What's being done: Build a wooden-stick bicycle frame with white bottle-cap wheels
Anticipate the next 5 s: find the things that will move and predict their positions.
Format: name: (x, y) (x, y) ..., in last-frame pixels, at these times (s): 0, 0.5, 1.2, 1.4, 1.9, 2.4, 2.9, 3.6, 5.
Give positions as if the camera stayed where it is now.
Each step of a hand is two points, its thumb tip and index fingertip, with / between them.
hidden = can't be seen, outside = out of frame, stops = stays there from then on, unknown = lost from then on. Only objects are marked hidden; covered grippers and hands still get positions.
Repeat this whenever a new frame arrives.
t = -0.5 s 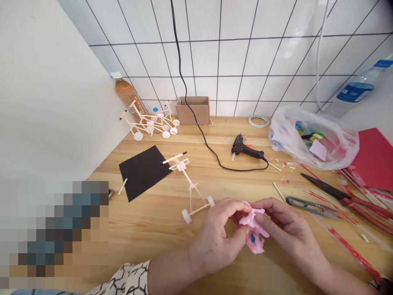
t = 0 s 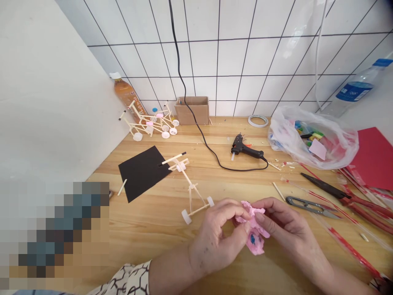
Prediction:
large pink clay lump with blue spot: (254, 228) (251, 225) (255, 226) (256, 222) (255, 218) (261, 209) (260, 220) (251, 214) hidden
small pink clay piece: hidden hidden hidden hidden (233, 221) (232, 214) (235, 223) (237, 224) (245, 219)
left hand: (246, 223)/(254, 223) (246, 224)/(251, 220) (244, 221)/(246, 218) (250, 226)/(250, 220) (246, 221)/(245, 225) (243, 210)/(244, 221) (266, 234)/(255, 228) (261, 227)/(254, 222) (256, 220)/(256, 225)
right hand: (255, 212)/(252, 212) (251, 230)/(249, 213) (256, 215)/(255, 209) (256, 216)/(254, 208) (254, 212)/(252, 206) (270, 199)/(264, 191) (262, 213)/(258, 207) (259, 222)/(247, 210) (294, 130)/(304, 143)

